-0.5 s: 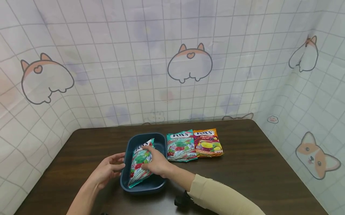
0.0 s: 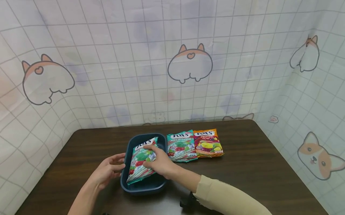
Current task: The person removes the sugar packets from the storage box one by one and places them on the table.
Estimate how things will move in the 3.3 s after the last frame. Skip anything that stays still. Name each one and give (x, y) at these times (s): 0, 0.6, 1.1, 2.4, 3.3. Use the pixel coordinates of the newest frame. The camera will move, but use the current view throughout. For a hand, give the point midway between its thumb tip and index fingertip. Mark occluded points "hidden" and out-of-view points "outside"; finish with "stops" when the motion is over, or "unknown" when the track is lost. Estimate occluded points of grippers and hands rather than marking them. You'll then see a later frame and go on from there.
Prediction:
teal Fox's mint candy packet: (142, 160) (153, 156) (169, 152) (203, 142) (224, 140)
right hand: (144, 153) (156, 147) (171, 144) (205, 135) (225, 133)

